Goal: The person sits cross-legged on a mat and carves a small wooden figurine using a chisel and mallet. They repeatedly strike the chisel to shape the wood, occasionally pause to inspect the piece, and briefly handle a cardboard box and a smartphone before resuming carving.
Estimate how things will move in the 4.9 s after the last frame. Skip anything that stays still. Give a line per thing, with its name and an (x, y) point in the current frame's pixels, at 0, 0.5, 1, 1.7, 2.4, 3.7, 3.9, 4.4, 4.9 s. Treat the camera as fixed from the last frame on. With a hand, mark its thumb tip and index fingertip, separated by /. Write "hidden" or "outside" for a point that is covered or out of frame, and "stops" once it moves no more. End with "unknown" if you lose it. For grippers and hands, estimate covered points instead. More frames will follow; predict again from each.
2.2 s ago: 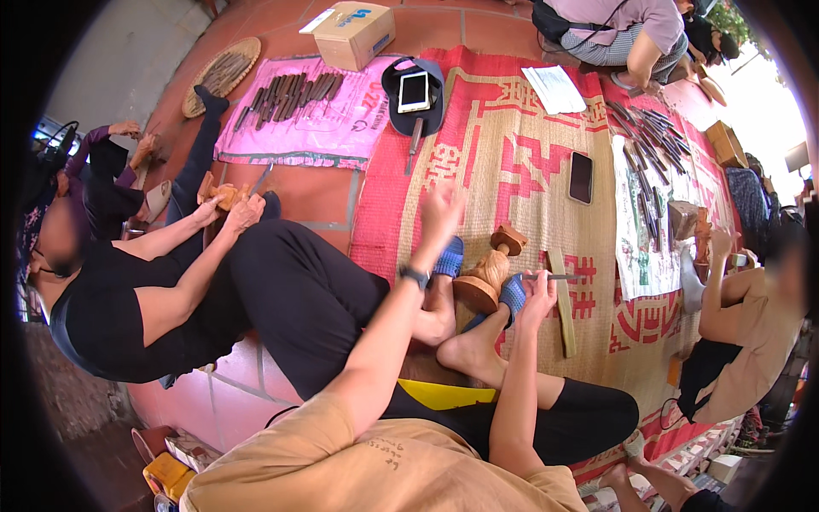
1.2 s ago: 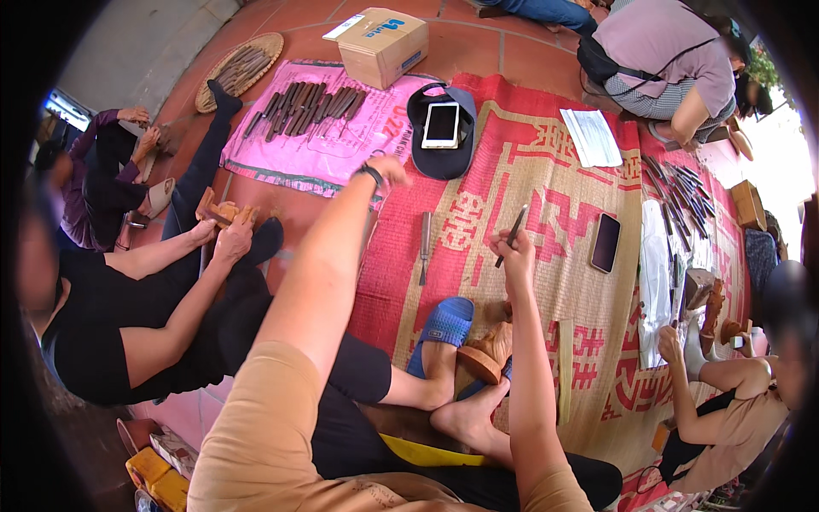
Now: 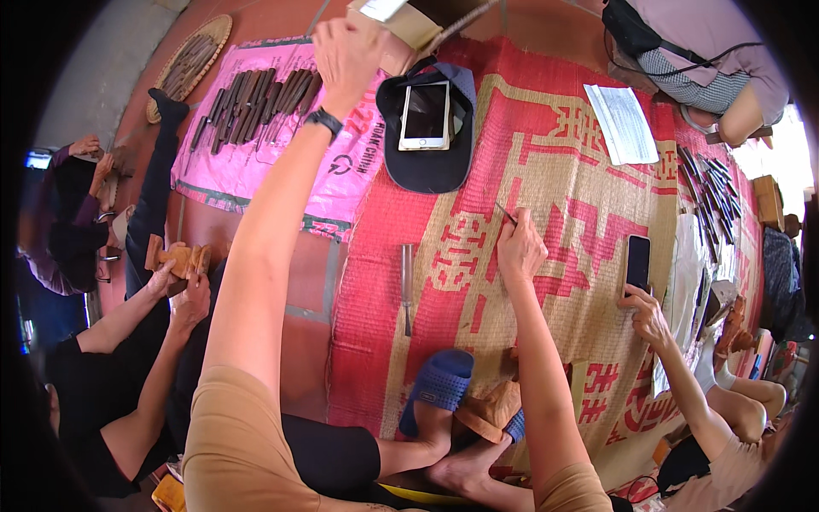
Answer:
cardboard box: (412, 28) (466, 33) (378, 12) (602, 200) (617, 254) (610, 223) (604, 219) (623, 245) (609, 305)
white smartphone: (425, 115) (425, 115) (425, 115) (425, 115) (425, 115) (430, 104) (414, 106) (624, 509) outside
thin metal chisel: (511, 218) (505, 217) (499, 213) (636, 293) (526, 271) (670, 273) hidden hidden hidden
left hand: (385, 32)/(357, 17) (426, 25)/outside outside (575, 223)/(505, 192) (410, 157)/(413, 161) (423, 106)/(427, 107) (404, 112)/(407, 114) (527, 451)/(517, 403) (482, 495)/(469, 475)
right hand: (516, 223)/(520, 218) (510, 222)/(514, 217) (504, 220)/(509, 217) (634, 288)/(631, 259) (486, 275)/(481, 266) (661, 273)/(673, 261) (655, 270)/(665, 258) (650, 283)/(658, 270) (639, 341)/(639, 328)

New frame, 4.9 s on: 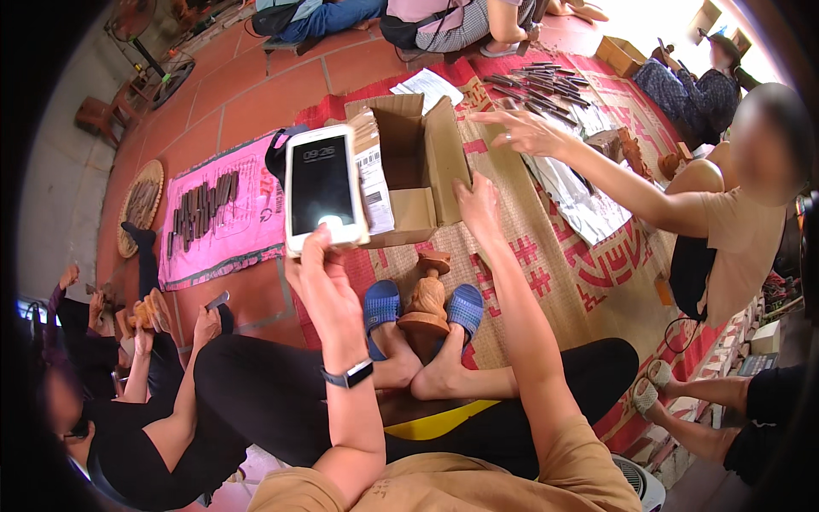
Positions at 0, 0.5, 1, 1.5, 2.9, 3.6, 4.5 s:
cardboard box: (407, 169) (427, 158) (550, 127) (550, 127) (503, 155) (426, 167) (424, 182)
white smartphone: (322, 187) (308, 200) (315, 204) (301, 214) (320, 209) (358, 197) (408, 154)
thin metal chisel: hidden hidden (462, 214) (430, 263) hidden hidden (475, 186)
left hand: (317, 231)/(311, 228) (288, 232)/(289, 231) (292, 231)/(297, 230) (291, 237)/(293, 234) (307, 234)/(311, 234) (339, 212)/(338, 207) (408, 132)/(396, 138)
right hand: (460, 180)/(464, 177) (463, 176)/(470, 171) (458, 210)/(471, 197) (422, 260)/(424, 257) (490, 202)/(520, 187) (447, 210)/(450, 204) (476, 189)/(471, 180)

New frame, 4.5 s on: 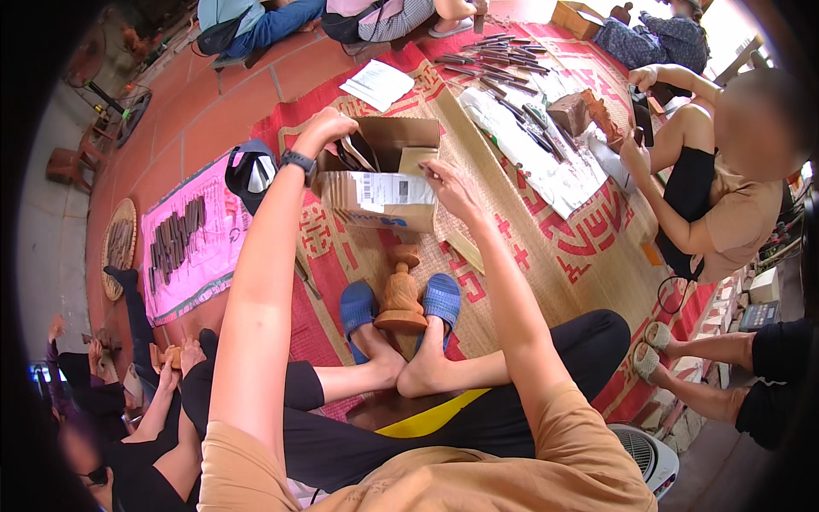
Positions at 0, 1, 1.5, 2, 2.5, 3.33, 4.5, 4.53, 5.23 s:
cardboard box: (381, 177) (412, 173) (429, 174) (441, 167) (441, 167) (445, 154) (458, 164) stops
white smartphone: (356, 152) (381, 152) hidden hidden hidden hidden hidden hidden hidden
dark baseball cap: (251, 174) (239, 185) (258, 177) (320, 56) (479, 125) (289, 70) (295, 108) (287, 122) (288, 149)
thin metal chisel: (430, 173) hidden hidden (461, 263) (471, 263) hidden (510, 220) (511, 221) (505, 228)
left hand: (353, 130)/(343, 138) (251, 219)/(251, 220) (262, 208)/(260, 210) (242, 64)/(239, 54) (444, 104)/(464, 90) (211, 44)/(218, 27) (232, 133)/(227, 131) (231, 149)/(228, 149) (263, 184)/(259, 182)
right hand: (431, 177)/(425, 168) (462, 181)/(463, 171) (476, 189)/(476, 178) (453, 256)/(455, 253) (467, 265)/(470, 261) (441, 206)/(445, 217) (496, 235)/(501, 226) (495, 235)/(501, 226) (493, 240)/(496, 232)

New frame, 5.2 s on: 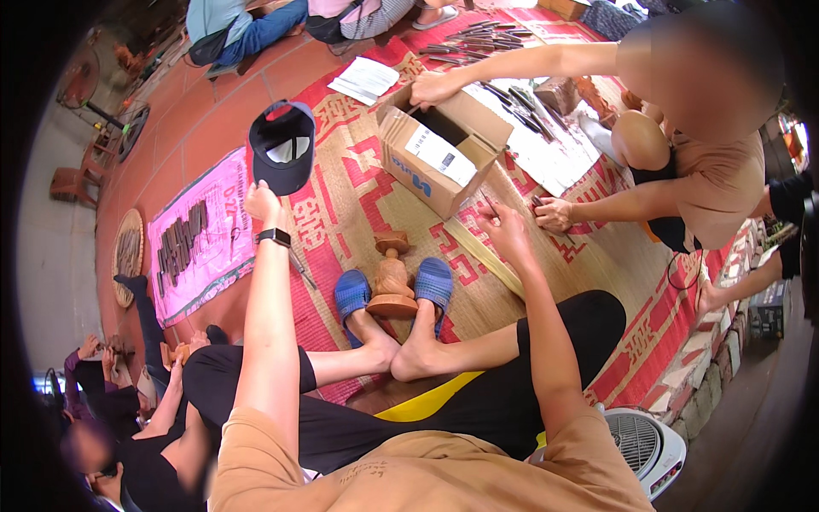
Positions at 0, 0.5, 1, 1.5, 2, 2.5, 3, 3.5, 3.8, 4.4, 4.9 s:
dark baseball cap: (282, 147) (282, 137) (308, 168) stops
wide chisel with wooden handle: (302, 269) (302, 269) (302, 269) (302, 269) (302, 269) (302, 269) (297, 252) (412, 189) (518, 207) (506, 182) (500, 175)
thin metal chisel: (491, 207) (480, 188) (470, 170) (474, 164) (474, 167) (529, 186) (508, 228) (497, 241) (499, 242) stops
left hand: (260, 182)/(256, 180) (254, 174)/(247, 173) (436, 183)/(434, 155) (458, 190)/(462, 170) (460, 186)/(466, 168) (388, 200)/(388, 202) (307, 267)/(306, 270) (399, 222)/(404, 212) (458, 186)/(463, 167) (449, 189)/(457, 164) (451, 189)/(457, 164)
right hand: (480, 220)/(484, 212) (451, 182)/(474, 160) (459, 185)/(469, 166) (479, 172)/(475, 164) (476, 172)/(476, 163) (506, 192)/(507, 195) (506, 233)/(505, 221) (449, 208)/(446, 195) (508, 194)/(501, 193) (484, 173)/(491, 177) (476, 171)/(485, 174)

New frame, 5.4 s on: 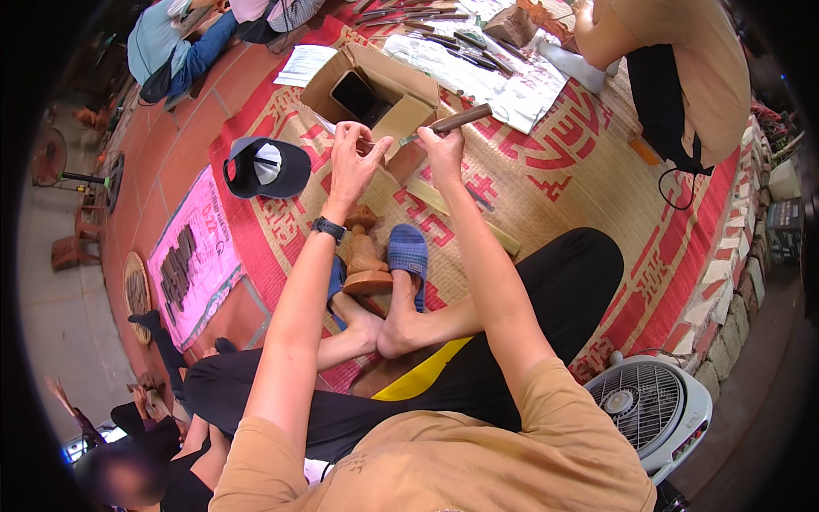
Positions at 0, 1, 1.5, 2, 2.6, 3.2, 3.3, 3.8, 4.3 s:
cardboard box: (371, 109) (351, 126) (316, 125) (316, 125) (348, 122) (359, 120) (354, 121) (350, 120) (356, 116)
wide chisel with wooden handle: (448, 124) (432, 130) (291, 235) (293, 227) (297, 215) stops
black smartphone in a pale case: (354, 93) (354, 93) (354, 93) (354, 93) (354, 93) (354, 93) (354, 93) (351, 99) (383, 115)
left hand: (387, 142)/(370, 138) (364, 186)/(336, 169) (209, 185)/(210, 177) (273, 172)/(274, 166) (346, 173)/(336, 161) (355, 181)/(334, 155) (355, 180)/(335, 153) (355, 181)/(346, 147) (360, 179)/(349, 150)
right hand: (421, 127)/(431, 127) (413, 149)/(416, 143) (297, 256)/(302, 251) (335, 185)/(327, 182) (412, 144)/(401, 133) (435, 168)/(426, 165) (422, 154)/(418, 154) (363, 92)/(348, 77) (406, 118)/(406, 120)

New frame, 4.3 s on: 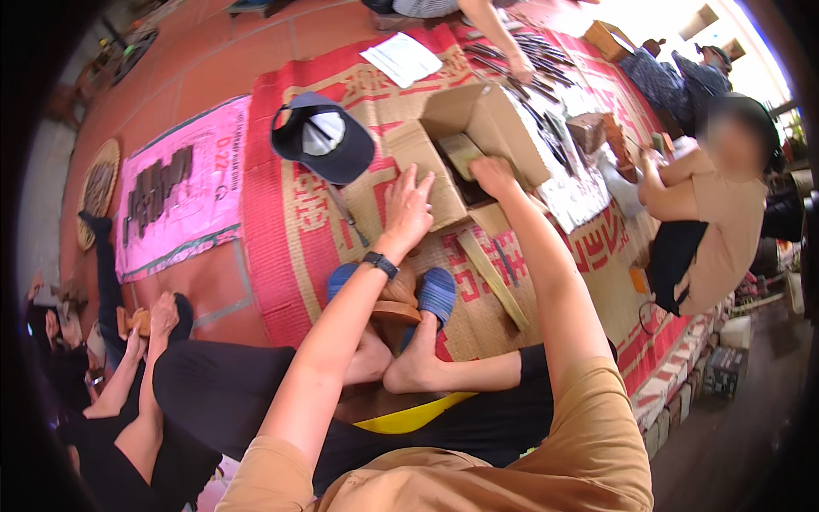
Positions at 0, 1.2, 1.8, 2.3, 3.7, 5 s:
cardboard box: (468, 156) (509, 172) (501, 184) (489, 176) (470, 174) (470, 174)
dark baseball cap: (322, 138) (424, 91) (471, 150) (468, 112) (461, 117) (466, 123)
black smartphone in a pale case: (462, 156) (495, 178) (495, 178) (495, 178) (485, 155) (499, 158)
left hand: (424, 209)/(429, 176) (373, 107)/(373, 107) (436, 134)/(428, 143) (419, 113)/(421, 114) (416, 135)/(420, 137) (420, 134)/(421, 139)
right hand: (478, 169)/(475, 171) (498, 246)/(493, 223) (517, 226)/(515, 212) (514, 220)/(513, 223) (476, 173)/(476, 176) (495, 169)/(504, 169)

